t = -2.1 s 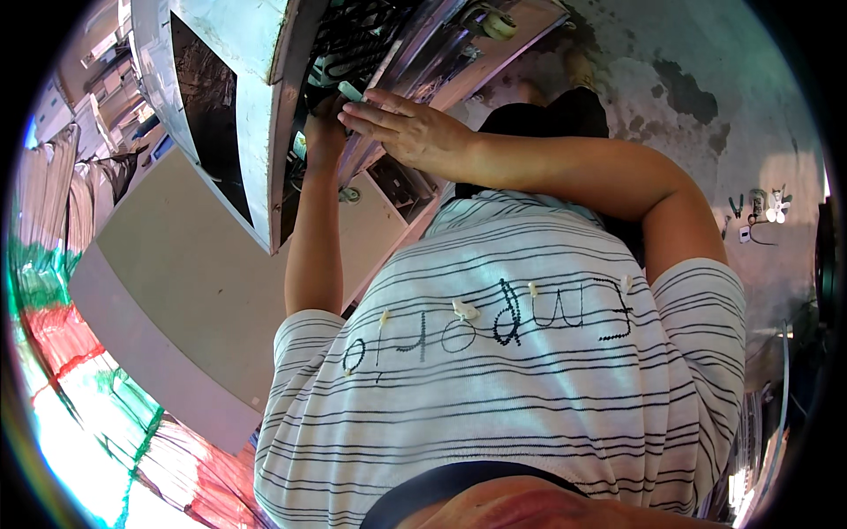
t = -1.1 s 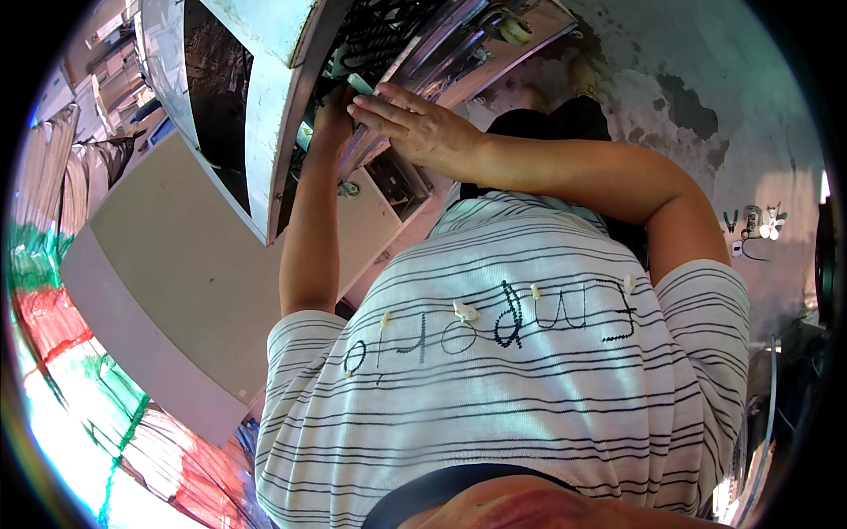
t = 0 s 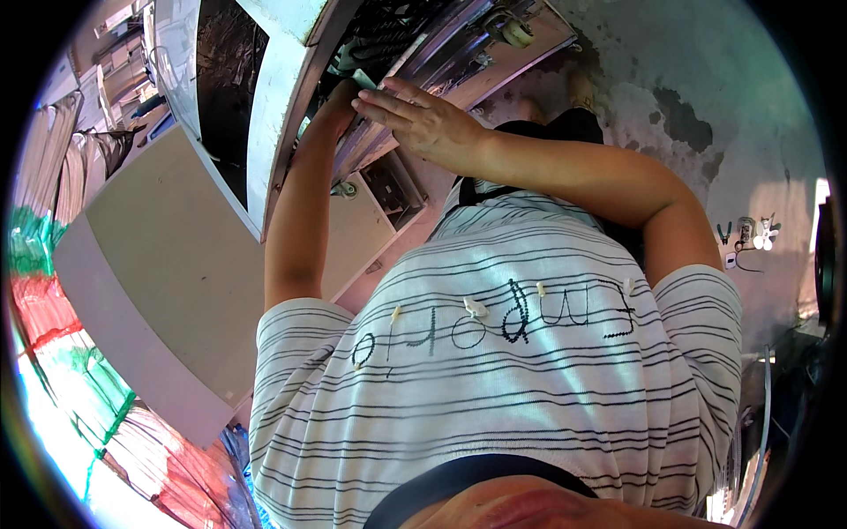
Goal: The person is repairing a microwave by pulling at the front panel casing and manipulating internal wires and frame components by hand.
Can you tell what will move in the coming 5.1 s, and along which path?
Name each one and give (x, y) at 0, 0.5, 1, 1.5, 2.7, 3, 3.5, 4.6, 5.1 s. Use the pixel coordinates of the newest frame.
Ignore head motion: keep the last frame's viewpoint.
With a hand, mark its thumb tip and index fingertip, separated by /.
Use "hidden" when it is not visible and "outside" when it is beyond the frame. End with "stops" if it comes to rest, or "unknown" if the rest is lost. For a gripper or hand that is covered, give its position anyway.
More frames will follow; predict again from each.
small black fastener: hidden hidden (369, 122) (409, 75) (408, 97) (414, 106) (434, 96) (462, 130) (452, 133)
left hand: (363, 81)/(376, 89) (354, 101)/(363, 100) (368, 136)/(372, 130) (359, 107)/(351, 93) unknown
right hand: (418, 130)/(407, 123) (413, 133)/(405, 121) (377, 145)/(379, 128) (408, 93)/(400, 91) (414, 113)/(414, 94) (421, 120)/(417, 95) (447, 103)/(436, 85) (474, 130)/(462, 117) (463, 131)/(450, 121)

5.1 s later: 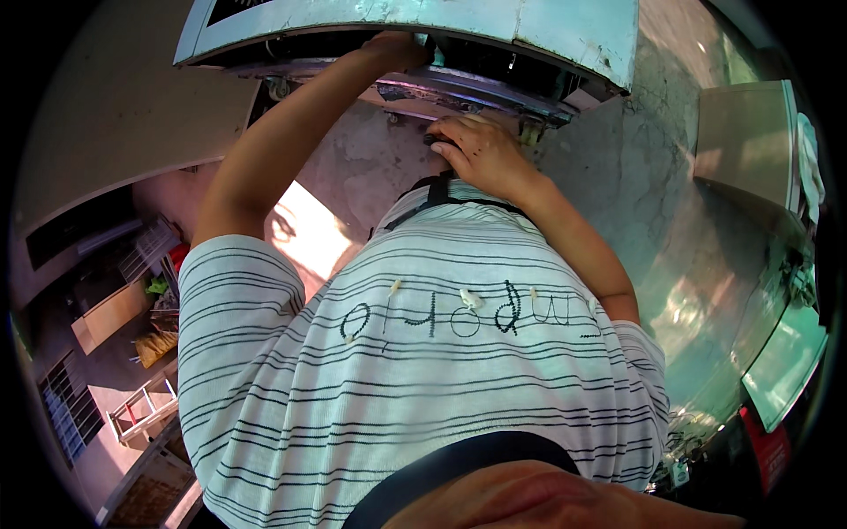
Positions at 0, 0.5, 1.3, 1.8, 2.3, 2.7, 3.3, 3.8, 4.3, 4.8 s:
small black fastener: (430, 139) (421, 132) (413, 134) (427, 130) (432, 121) (435, 118) (437, 121) (432, 125) stops
left hand: (430, 55)/(414, 48) (428, 54)/(416, 46) (429, 57)/(420, 35) (427, 53)/(416, 38) (429, 54)/(420, 23) (432, 56)/(418, 34) stops
right hand: (440, 146)/(437, 131) (429, 142)/(428, 127) (420, 146)/(419, 130) (432, 142)/(431, 126) (440, 130)/(439, 113) (440, 125)/(443, 109) (440, 131)/(441, 114) (437, 132)/(438, 120) stops

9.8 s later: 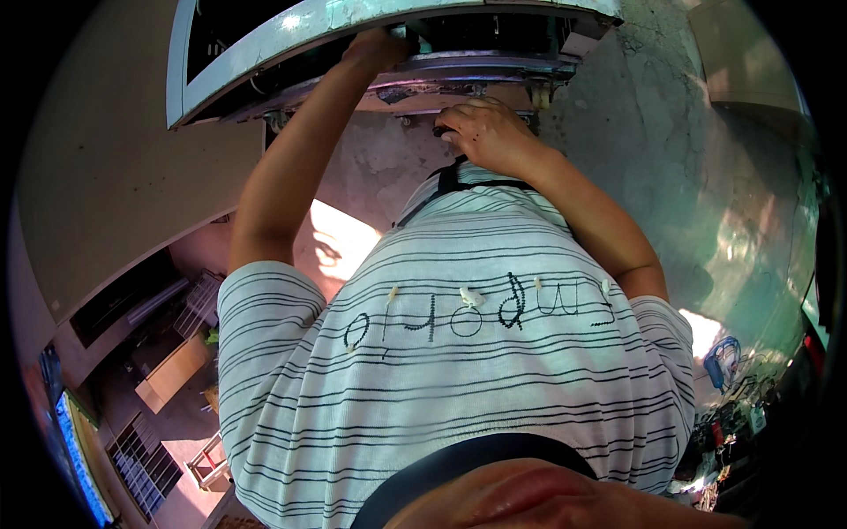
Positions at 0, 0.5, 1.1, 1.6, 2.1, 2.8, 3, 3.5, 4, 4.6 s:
small black fastener: (441, 131) (436, 135) (441, 134) (436, 145) (445, 158) (468, 147) (466, 137) (456, 137) (454, 139) (449, 141)
left hand: (415, 47)/(403, 27) (411, 47)/(404, 26) (418, 47)/(398, 29) (413, 29)/(396, 16) (406, 32)/(391, 15) (403, 33)/(385, 25) (405, 32)/(387, 27) (408, 27)/(387, 21) stops
right hand: (449, 137)/(447, 125) (445, 140)/(443, 127) (450, 142)/(446, 128) (448, 151)/(440, 141) (457, 160)/(451, 152) (480, 151)/(472, 141) (478, 144)/(469, 134) (468, 143)/(460, 131) stops

